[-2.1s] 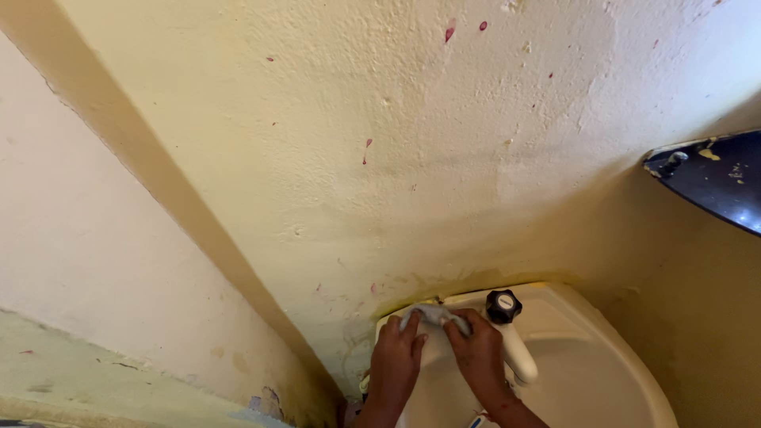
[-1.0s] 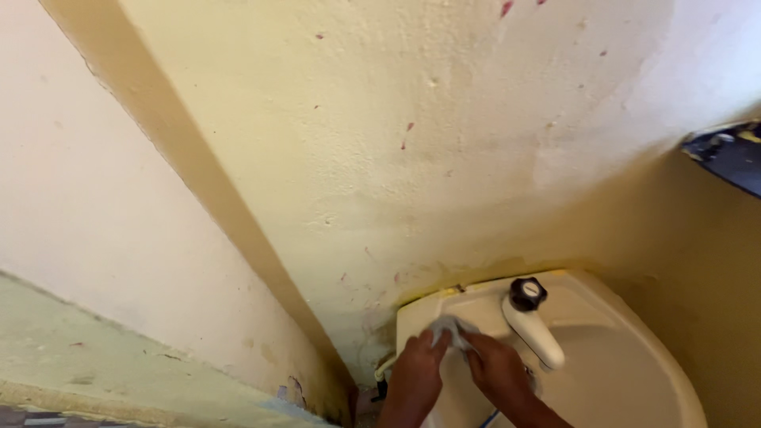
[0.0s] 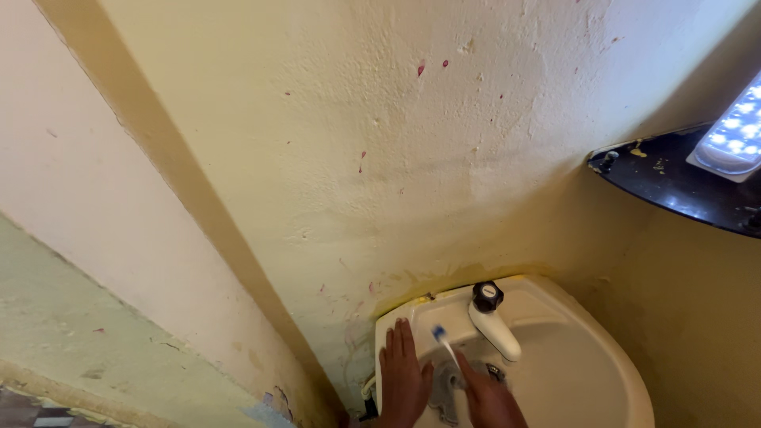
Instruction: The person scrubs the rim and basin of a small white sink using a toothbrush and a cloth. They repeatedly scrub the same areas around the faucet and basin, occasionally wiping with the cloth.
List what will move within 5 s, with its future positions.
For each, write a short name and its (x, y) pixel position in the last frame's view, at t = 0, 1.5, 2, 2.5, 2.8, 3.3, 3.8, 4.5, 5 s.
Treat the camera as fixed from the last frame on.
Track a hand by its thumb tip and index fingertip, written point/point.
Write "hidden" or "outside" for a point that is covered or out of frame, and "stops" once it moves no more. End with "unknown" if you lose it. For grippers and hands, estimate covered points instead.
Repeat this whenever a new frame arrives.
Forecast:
white and blue toothbrush: (453, 355) (444, 318) (442, 319) (440, 322) (437, 322) hidden hidden hidden hidden
right hand: (466, 369)/(461, 338) (464, 378)/(451, 323) (458, 366)/(452, 319) (450, 365)/(450, 322) (442, 367)/(444, 324) unknown

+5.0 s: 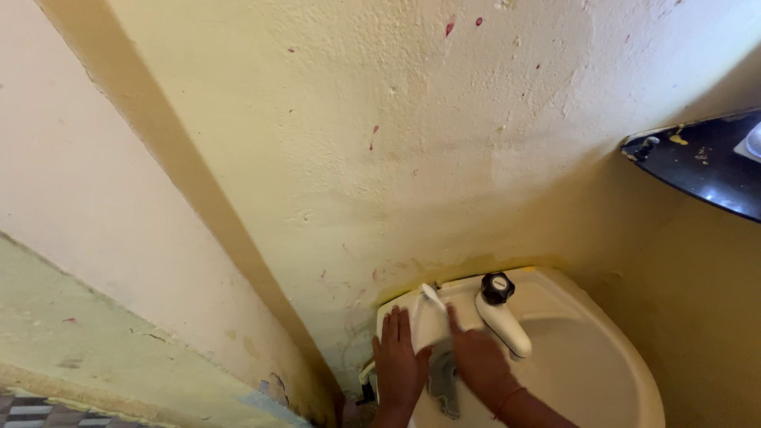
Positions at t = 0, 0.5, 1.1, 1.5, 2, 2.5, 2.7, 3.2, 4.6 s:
white and blue toothbrush: hidden (424, 322) (458, 310) (470, 307) (470, 305) (443, 310) (443, 303) (415, 292) (421, 301)
left hand: (429, 349)/(402, 311) (428, 350)/(405, 312) (434, 350)/(409, 309) (432, 351)/(410, 308) (431, 350)/(409, 305) (437, 347)/(390, 314) (437, 346)/(386, 318) (440, 343)/(384, 320) (439, 347)/(394, 317)

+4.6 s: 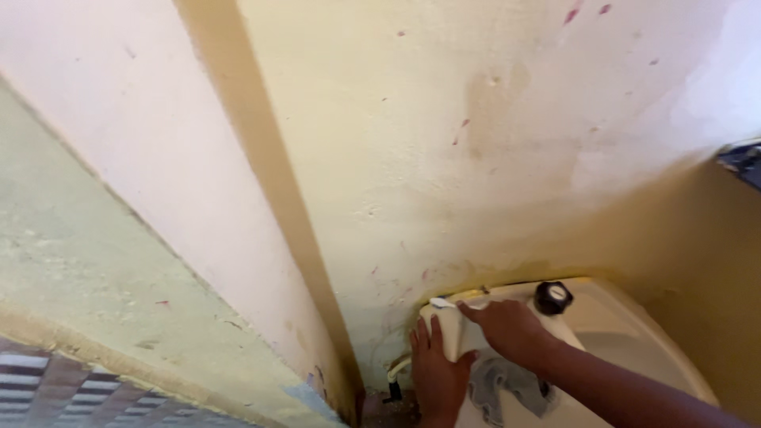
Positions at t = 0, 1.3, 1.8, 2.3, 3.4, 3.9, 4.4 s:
white and blue toothbrush: (459, 306) (488, 333) (478, 330) (509, 312) (484, 302) (490, 309) (492, 303)
left hand: (478, 355)/(430, 320) (447, 376)/(432, 321) (440, 371)/(432, 319) (436, 368)/(432, 329) (444, 348)/(429, 302) (452, 362)/(441, 322) (458, 361)/(435, 317)
right hand: (497, 329)/(464, 302) (501, 382)/(492, 330) (491, 383)/(484, 327) (509, 365)/(514, 315) (506, 359)/(490, 304) (521, 351)/(493, 302) (530, 326)/(492, 298)

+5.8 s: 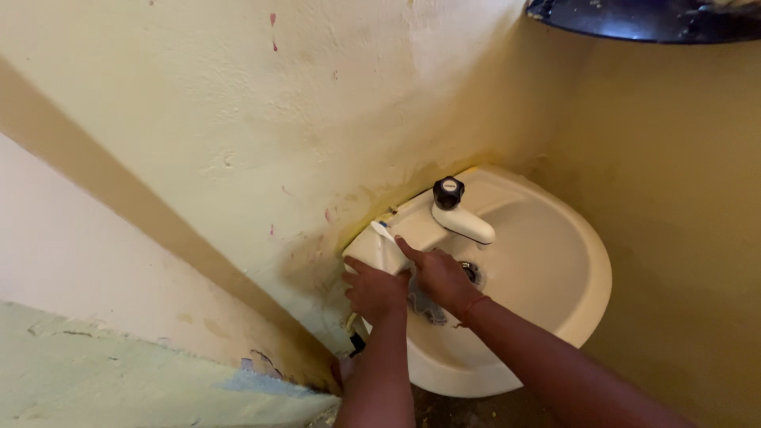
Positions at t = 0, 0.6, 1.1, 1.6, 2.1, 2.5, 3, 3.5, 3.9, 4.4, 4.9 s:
white and blue toothbrush: (395, 240) (402, 231) (387, 239) (381, 252) (396, 243) (405, 236) (407, 242) (398, 252) (406, 246) (408, 241) (402, 248)
right hand: (429, 271)/(402, 230) (424, 269)/(401, 231) (412, 272)/(391, 235) (412, 276)/(388, 240) (430, 266)/(404, 234) (428, 265)/(409, 228) (436, 271)/(410, 234) (421, 278)/(399, 242) (427, 279)/(410, 244) (438, 266)/(413, 232) (433, 270)/(411, 239)

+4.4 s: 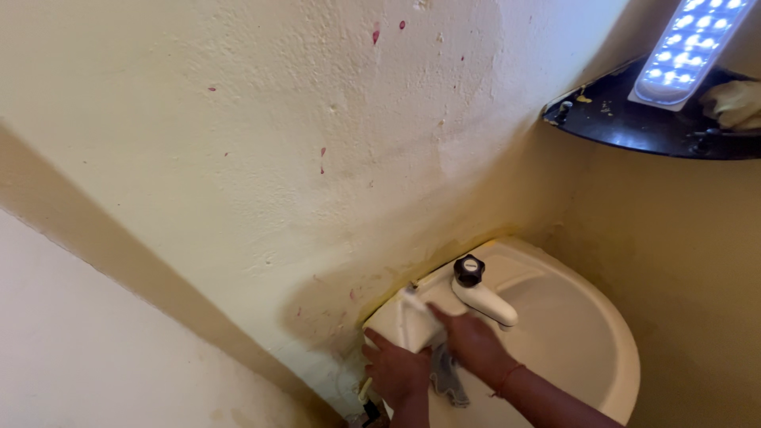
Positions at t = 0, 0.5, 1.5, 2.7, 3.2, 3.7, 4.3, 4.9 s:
white and blue toothbrush: (427, 309) (421, 315) (422, 319) (420, 305) (417, 325) (453, 294) (444, 303) (428, 344)
right hand: (457, 336)/(433, 300) (452, 340)/(430, 306) (456, 342)/(437, 308) (439, 341)/(428, 309) (446, 344)/(426, 316) (454, 322)/(457, 287) (456, 340)/(448, 300) (457, 375)/(434, 335)

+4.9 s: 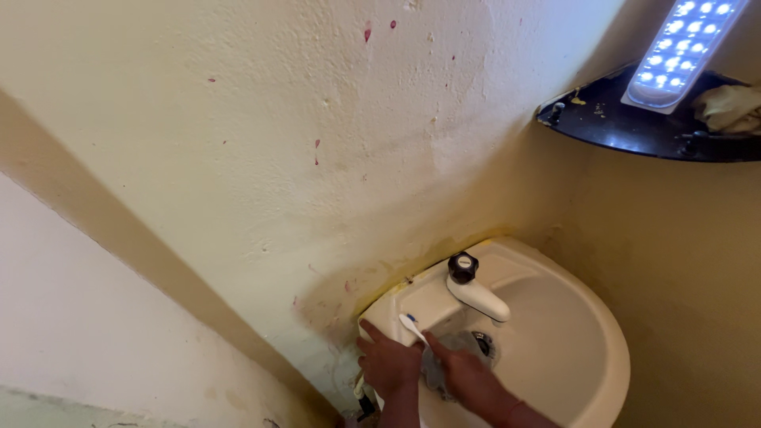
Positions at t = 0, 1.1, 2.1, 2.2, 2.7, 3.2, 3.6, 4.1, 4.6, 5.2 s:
white and blue toothbrush: (422, 338) (423, 339) (399, 290) (398, 288) (393, 295) (386, 300) (399, 293) (394, 296) (426, 291) (428, 324)
left hand: (422, 339)/(358, 321) (419, 345)/(362, 318) (414, 374)/(376, 344) (416, 374)/(376, 343) (414, 371)/(376, 342) (417, 375)/(379, 345) (417, 375)/(379, 344) (423, 376)/(382, 341) (419, 376)/(378, 339) (406, 358)/(385, 308)
right hand: (449, 369)/(428, 329) (441, 362)/(425, 330) (409, 282)/(414, 280) (407, 278)/(411, 276) (397, 287)/(404, 283) (395, 290)/(402, 287) (405, 286)/(413, 281) (400, 288)/(408, 283) (428, 295)/(447, 299) (430, 338)/(445, 352)

